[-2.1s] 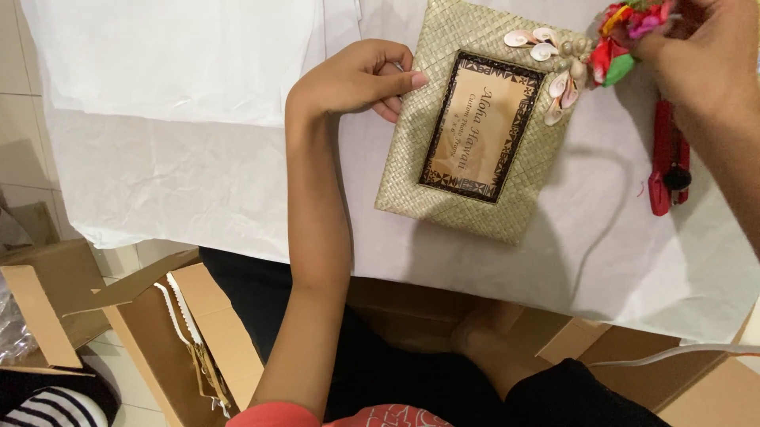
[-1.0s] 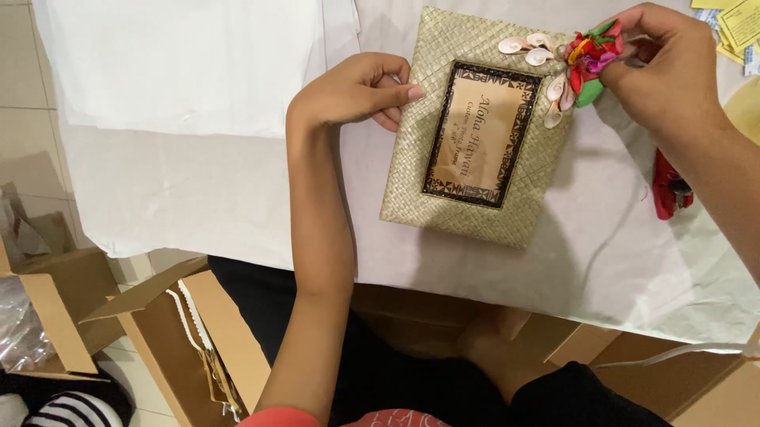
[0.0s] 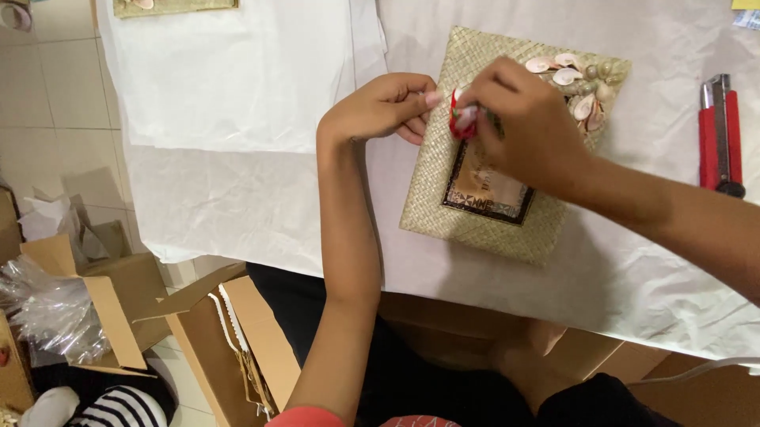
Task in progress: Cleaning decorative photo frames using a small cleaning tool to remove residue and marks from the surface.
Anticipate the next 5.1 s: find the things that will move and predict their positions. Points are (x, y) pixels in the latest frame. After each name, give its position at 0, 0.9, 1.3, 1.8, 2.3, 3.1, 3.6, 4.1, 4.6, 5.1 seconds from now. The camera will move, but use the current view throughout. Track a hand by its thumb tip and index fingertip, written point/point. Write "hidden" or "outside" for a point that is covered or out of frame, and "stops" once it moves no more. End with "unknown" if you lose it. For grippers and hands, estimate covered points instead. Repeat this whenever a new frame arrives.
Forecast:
small multicolored fabric bundle: (464, 115) (479, 126) (465, 189) (483, 117) (480, 125) (478, 145) (492, 118) (486, 191) (502, 123) (494, 129)
left hand: (442, 97)/(431, 120) (440, 107)/(425, 117) (437, 107)/(430, 117) (437, 109)/(425, 120) stops
right hand: (475, 107)/(463, 108) (497, 120)/(488, 122) (467, 182)/(469, 186) (481, 105)/(502, 112) (497, 127)/(497, 125) (487, 147)/(496, 150) (506, 111)/(501, 119) (509, 203)/(492, 195) (523, 121)/(537, 137) (491, 134)/(515, 141)

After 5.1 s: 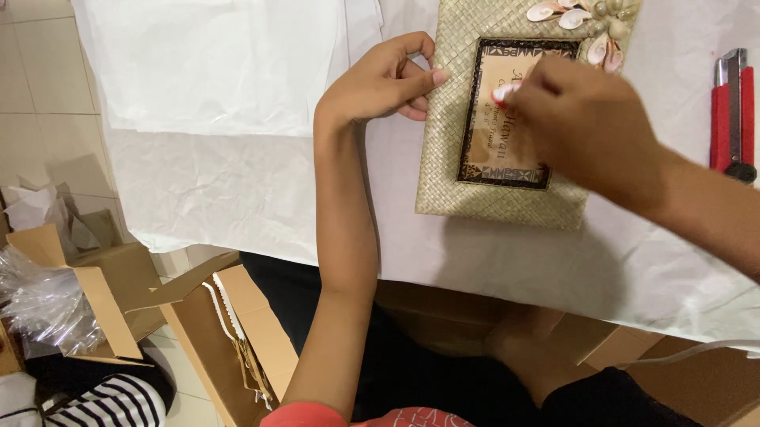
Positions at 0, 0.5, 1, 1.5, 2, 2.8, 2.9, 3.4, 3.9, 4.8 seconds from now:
small multicolored fabric bundle: (503, 96) (493, 144) (508, 61) (478, 149) (491, 69) (482, 167) (495, 168) (462, 158) (492, 166) (502, 106)
right hand: (500, 102)/(526, 107) (492, 149)/(505, 150) (528, 57)/(521, 45) (512, 151)/(490, 152) (509, 60)/(503, 62) (515, 170)/(499, 174) (528, 172)/(517, 175) (473, 159)/(472, 160) (531, 174)/(514, 176) (519, 105)/(531, 117)

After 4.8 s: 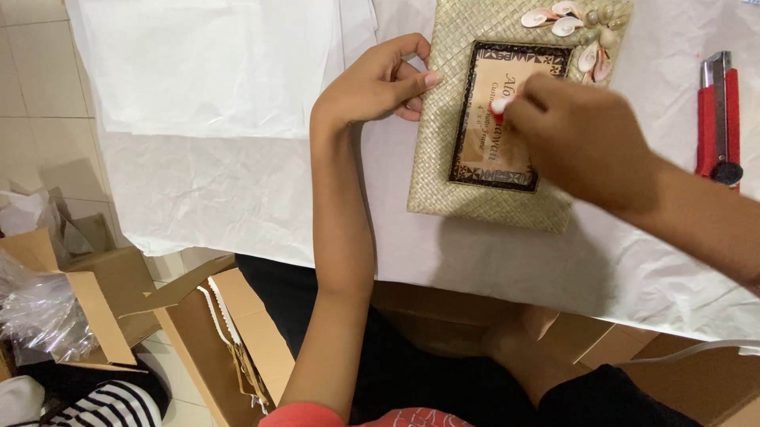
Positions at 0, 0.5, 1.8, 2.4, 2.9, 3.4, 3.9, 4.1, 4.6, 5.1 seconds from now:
small multicolored fabric bundle: (499, 110) (496, 131) (480, 129) (483, 77) (463, 153) (481, 64) (461, 138) (457, 170) (436, 122) (449, 49)
right hand: (515, 109)/(527, 121) (520, 124)/(532, 142) (493, 129)/(507, 134) (509, 71)/(515, 84) (484, 153)/(479, 155) (504, 57)/(499, 58) (466, 142)/(487, 147) (482, 166)/(474, 172) (447, 124)/(460, 124) (460, 50)/(453, 48)

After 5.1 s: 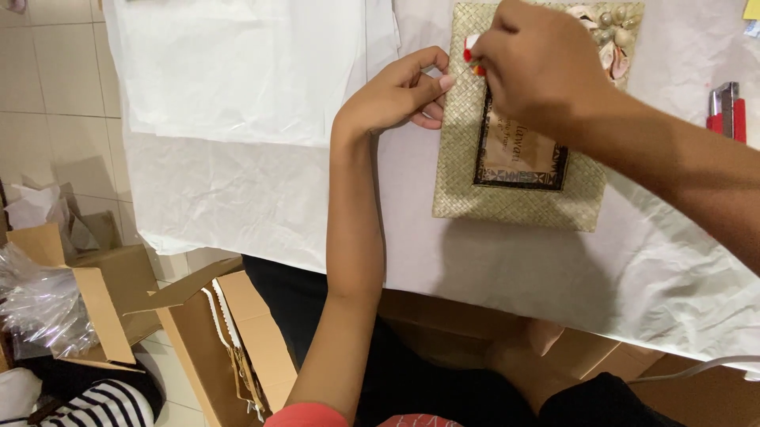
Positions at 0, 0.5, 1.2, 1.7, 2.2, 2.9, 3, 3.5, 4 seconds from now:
small multicolored fabric bundle: (473, 53) (468, 48) (465, 54) (466, 20) (461, 37) (460, 73) (459, 74) (441, 138) (439, 203)
left hand: (453, 79)/(444, 85) (455, 79)/(446, 84) (454, 78)/(445, 85) (455, 76)/(446, 83) (454, 79)/(445, 86) (452, 79)/(451, 87) (451, 80)/(453, 89) (456, 62)/(446, 84) (465, 92)/(449, 83)
right hand: (484, 55)/(477, 53) (485, 54)/(482, 58) (481, 46)/(462, 61) (492, 15)/(513, 49) (472, 38)/(475, 39) (474, 69)/(463, 64) (472, 71)/(464, 74) (457, 134)/(466, 145) (460, 204)/(450, 203)

